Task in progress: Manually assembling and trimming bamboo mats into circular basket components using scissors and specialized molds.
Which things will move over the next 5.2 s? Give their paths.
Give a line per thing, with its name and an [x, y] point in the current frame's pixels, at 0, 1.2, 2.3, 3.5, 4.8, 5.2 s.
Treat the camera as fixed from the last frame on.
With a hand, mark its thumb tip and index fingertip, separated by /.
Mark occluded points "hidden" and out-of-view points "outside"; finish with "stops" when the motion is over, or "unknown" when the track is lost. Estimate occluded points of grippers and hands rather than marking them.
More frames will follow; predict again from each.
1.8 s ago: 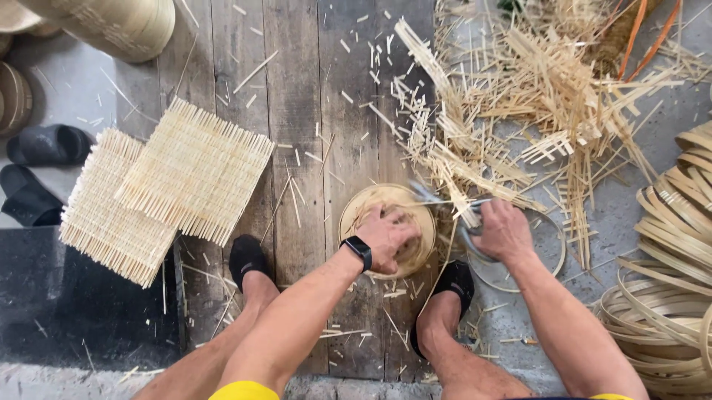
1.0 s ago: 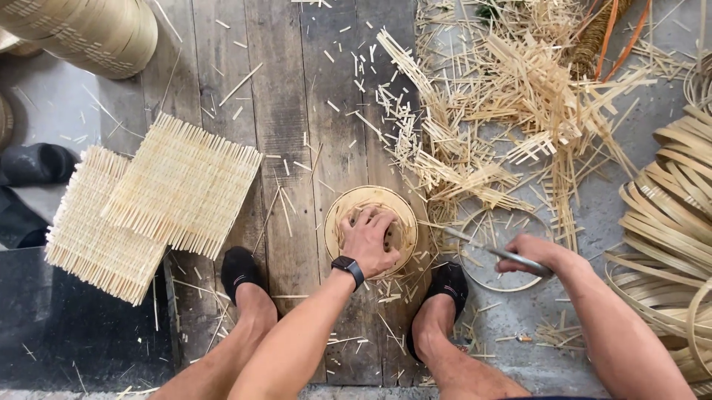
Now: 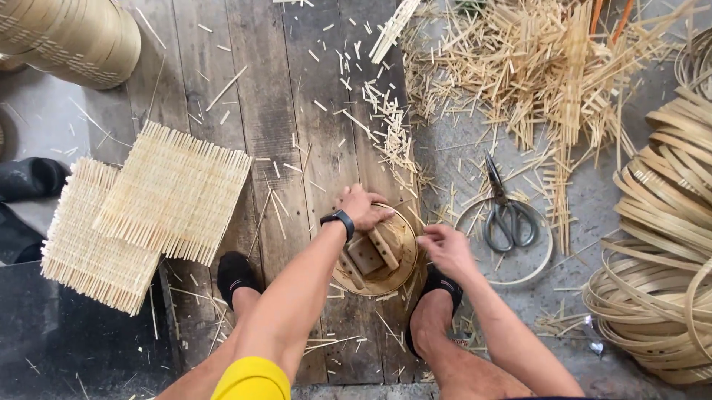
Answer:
round wooden mold with handle: [373, 250] [375, 248] [371, 235] [441, 241] [360, 221] hidden
round woven bamboo tray: [374, 251] [368, 255] [359, 246] [346, 265] outside outside
woven bamboo mat: [175, 192] [175, 192] [175, 192] [175, 192] [159, 178] [364, 224]
left hand: [389, 212]/[385, 199] [336, 234]/[333, 233] [344, 261]/[345, 260] [321, 264]/[325, 264] [210, 214]/[192, 187] [344, 291]/[359, 266]
right hand: [424, 237]/[429, 229] [421, 253]/[422, 255] [406, 251]/[411, 241] [481, 237]/[451, 228] [406, 230]/[410, 218] [411, 225]/[415, 216]

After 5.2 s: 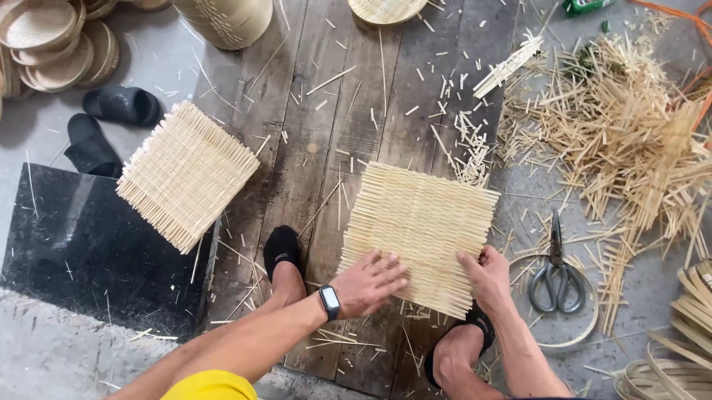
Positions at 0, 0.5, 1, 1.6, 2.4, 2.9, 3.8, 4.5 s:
woven bamboo mat: [418, 237] [416, 235] [418, 234] [410, 228] [416, 220] [439, 210] stops
thin bamboo hoop: [547, 300] [547, 300] [547, 300] [547, 300] [638, 193] [513, 236] [473, 260] [451, 203]
left hand: [383, 291]/[407, 271] [370, 228]/[365, 221] [372, 226]/[364, 219] [371, 222]/[365, 216] [378, 209]/[355, 189] [429, 187]/[447, 185] [431, 169]/[437, 204] [391, 157]/[397, 170]
right hand: [461, 253]/[465, 247] [465, 252]/[479, 244] [461, 269]/[455, 261] [528, 323]/[532, 318] outside [564, 213]/[611, 170] [491, 188]/[499, 182] [535, 200]/[520, 202]

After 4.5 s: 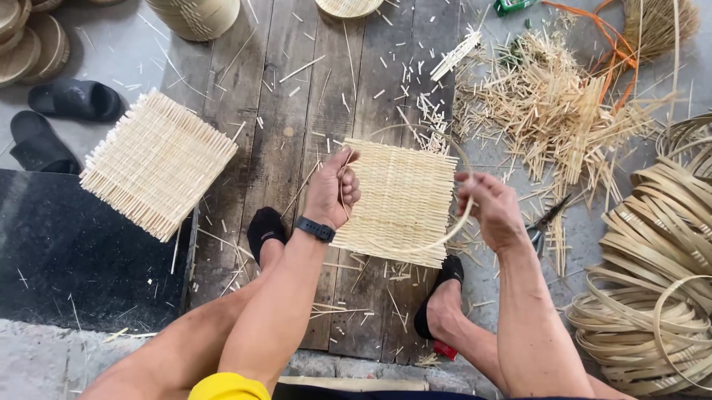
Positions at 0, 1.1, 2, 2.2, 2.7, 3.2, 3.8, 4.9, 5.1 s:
large metal scissors: [541, 227] [541, 227] [541, 227] [541, 227] [541, 227] [541, 227] [541, 227] [541, 227] [554, 231]
round wooden mold with handle: hidden hidden hidden hidden hidden hidden hidden [410, 189] [391, 208]
woven bamboo mat: [395, 202] [395, 202] [395, 202] [395, 202] [395, 202] [389, 206] [401, 198] [412, 199] [398, 207]
thin bamboo hoop: [405, 189] [392, 208] [393, 209] [393, 207] [392, 215] [391, 214] [399, 206] [411, 203] [391, 208]
left hand: [350, 152]/[356, 164] [344, 201]/[337, 195] [347, 208]/[341, 206] [345, 207]/[340, 205] [347, 204]/[343, 203] [361, 186]/[356, 178] [396, 165]/[392, 166] [401, 223]/[409, 211] [363, 248]/[377, 239]
right hand: [470, 182]/[459, 186] [436, 209]/[448, 203] [435, 206]/[442, 203] [435, 207]/[442, 205] [437, 211]/[442, 210] [416, 217]/[426, 201] [370, 245]/[374, 223] [554, 255]/[556, 258] [512, 251]/[523, 252]

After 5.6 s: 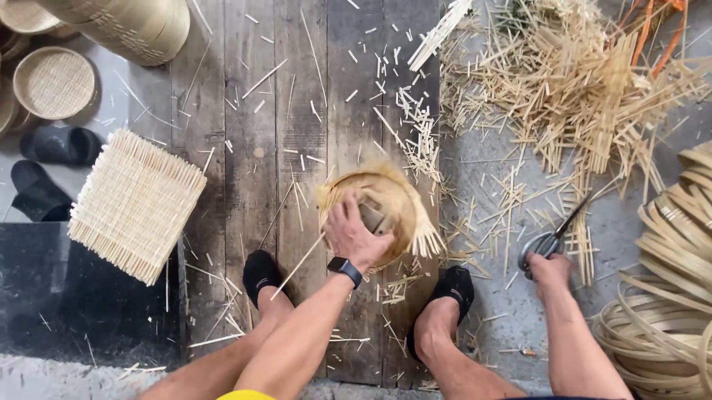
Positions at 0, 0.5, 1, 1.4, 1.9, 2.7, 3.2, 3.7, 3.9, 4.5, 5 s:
large metal scissors: [555, 237] [475, 232] [472, 255] [461, 240] [465, 225] [455, 213] [458, 215] [463, 223] [460, 219] [450, 221] [464, 224]
round wooden mold with handle: [372, 216] [383, 226] [389, 223] [390, 226] [395, 230] [396, 229] [394, 229] [387, 232] [390, 232] [394, 235] [388, 238]
woven bamboo mat: [373, 214] [385, 229] [389, 224] [391, 227] [395, 230] [396, 230] [392, 229] [384, 232] stops
thin bamboo hoop: [370, 218] [381, 226] [386, 224] [388, 227] [392, 230] [395, 231] [392, 230] [384, 233] [389, 233] [390, 235] [387, 238]
left hand: [386, 229]/[344, 191] [392, 253]/[391, 198] [405, 248]/[386, 193] [402, 252]/[388, 195] [402, 255]/[396, 199] [406, 254]/[382, 193] [383, 255]/[398, 197] [380, 269]/[410, 214] [410, 252]/[366, 201] [393, 266]/[391, 202] [380, 274]/[410, 221]
right hand: [524, 255]/[531, 258] [452, 249]/[460, 250] [459, 265]/[481, 269] [471, 257]/[484, 253] [479, 239]/[488, 232] [458, 229]/[483, 216] [470, 227]/[485, 220] [471, 232]/[485, 226] [462, 234]/[483, 222] [456, 232]/[479, 222] [474, 238]/[481, 231]

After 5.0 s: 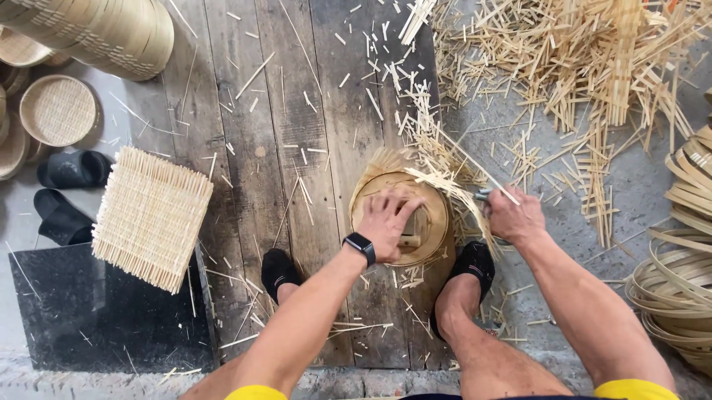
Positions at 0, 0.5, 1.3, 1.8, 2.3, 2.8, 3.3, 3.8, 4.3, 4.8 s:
large metal scissors: [478, 197] [470, 195] [459, 194] [469, 192] [462, 196] [462, 195] [468, 200] [554, 269] [550, 179] [465, 202]
left hand: [397, 255]/[422, 200] [416, 251]/[416, 190] [431, 238]/[413, 190] [423, 249]/[423, 200] [422, 257]/[430, 209] [414, 264]/[431, 221] [398, 269]/[431, 233] [416, 251]/[415, 207] [403, 251]/[412, 208] [413, 252]/[432, 205]
right hand: [491, 210]/[498, 201] [489, 209]/[498, 202] [483, 209]/[497, 194] [482, 210]/[505, 190] [474, 212]/[497, 195] [478, 212]/[498, 191] [492, 211]/[499, 204] [548, 280]/[562, 271] [534, 177]/[552, 181] [477, 225]/[498, 207]

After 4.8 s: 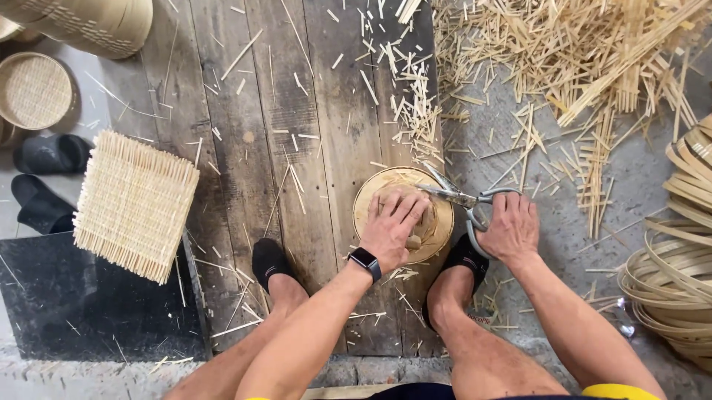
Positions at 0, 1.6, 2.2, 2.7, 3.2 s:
large metal scissors: [463, 200] [574, 227] stops
round wooden mold with handle: [403, 216] [408, 214] [418, 158] [443, 191] [444, 195]
woven bamboo mat: [403, 216] [409, 212] [418, 159] [429, 181] [434, 185]
thin bamboo hoop: [403, 216] [409, 212] [418, 159] [429, 181] [434, 185]
left hand: [405, 247]/[426, 199] [369, 199]/[366, 198] unknown
right hand: [471, 219]/[493, 200] [454, 215]/[459, 221] [472, 177]/[474, 174] [460, 188]/[475, 167] [448, 197]/[458, 176]

